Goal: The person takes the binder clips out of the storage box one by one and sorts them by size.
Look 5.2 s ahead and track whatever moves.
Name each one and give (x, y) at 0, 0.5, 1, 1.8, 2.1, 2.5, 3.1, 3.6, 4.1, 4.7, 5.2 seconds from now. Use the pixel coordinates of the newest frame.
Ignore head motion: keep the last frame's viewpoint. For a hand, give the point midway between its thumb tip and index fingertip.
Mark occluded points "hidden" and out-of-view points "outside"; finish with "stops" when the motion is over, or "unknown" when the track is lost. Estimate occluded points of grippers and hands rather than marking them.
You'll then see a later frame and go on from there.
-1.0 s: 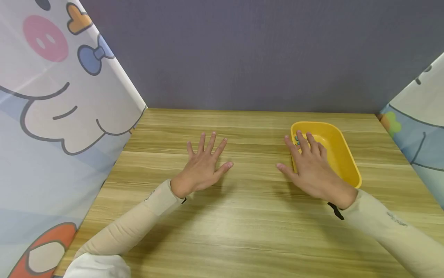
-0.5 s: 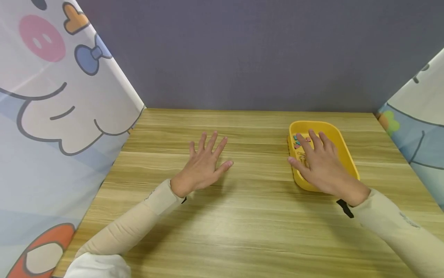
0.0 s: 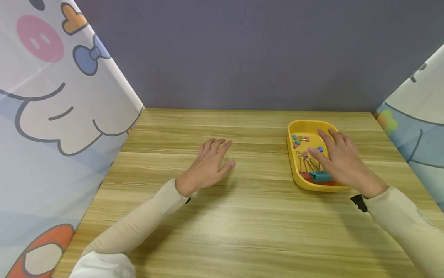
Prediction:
large blue binder clip: (321, 176) (321, 176) (321, 176) (321, 176) (321, 176) (321, 176) (321, 176) (325, 173) (325, 173) (327, 160) (294, 139)
left hand: (233, 153) (245, 156) (259, 156) (283, 159) (295, 160) (314, 167) (325, 176) (324, 179) (324, 179) (325, 164) (291, 143)
right hand: (320, 140) (337, 140) (347, 147) (355, 153) stops

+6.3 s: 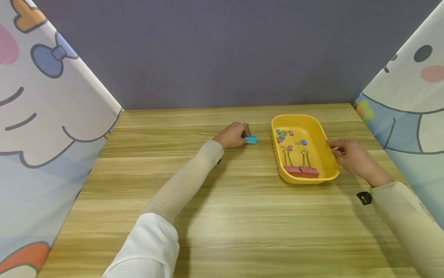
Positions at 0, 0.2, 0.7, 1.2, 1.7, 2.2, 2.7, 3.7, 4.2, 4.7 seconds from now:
left hand: (249, 138) (247, 138) (247, 138) (247, 137) (259, 132) (281, 143) (301, 159) (312, 174) (311, 175) (315, 172)

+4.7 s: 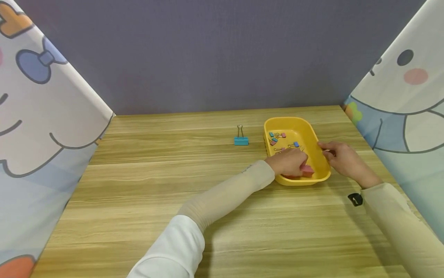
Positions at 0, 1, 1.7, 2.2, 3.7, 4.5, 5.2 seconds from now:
large pink binder clip: (306, 170) (289, 148) (242, 137) (226, 140) (228, 142) (226, 139) (226, 139)
left hand: (307, 173) (287, 149) (243, 138) (227, 142) (228, 140) (260, 141) (292, 161)

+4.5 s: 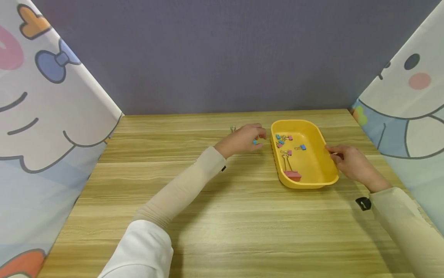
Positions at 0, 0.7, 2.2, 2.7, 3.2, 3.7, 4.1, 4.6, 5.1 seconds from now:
large pink binder clip: (293, 175) (293, 175) (296, 174) (302, 171) (292, 146) (271, 139) (250, 136) (225, 137) (220, 144)
left hand: (267, 142) (299, 164) (300, 175) (306, 172) (292, 149) (271, 141) (249, 137) (223, 138) (220, 145)

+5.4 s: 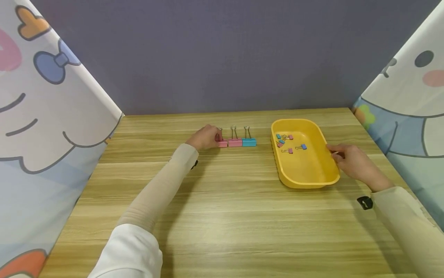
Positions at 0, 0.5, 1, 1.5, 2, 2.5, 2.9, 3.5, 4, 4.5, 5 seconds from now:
left hand: (221, 145) (221, 145) (228, 134) (245, 130) (270, 132) (300, 144) (305, 151) (299, 153) (299, 150) stops

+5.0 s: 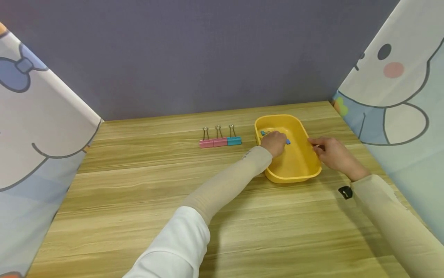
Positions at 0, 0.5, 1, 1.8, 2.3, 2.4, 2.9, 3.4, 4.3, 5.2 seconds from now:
small pink binder clip: hidden hidden hidden hidden (267, 133) (265, 133) (246, 137) (236, 149) (238, 155) (237, 156)
left hand: (285, 145) (284, 145) (284, 144) (281, 138) (273, 135) (270, 135) (250, 137) (235, 149) (237, 156) (246, 144)

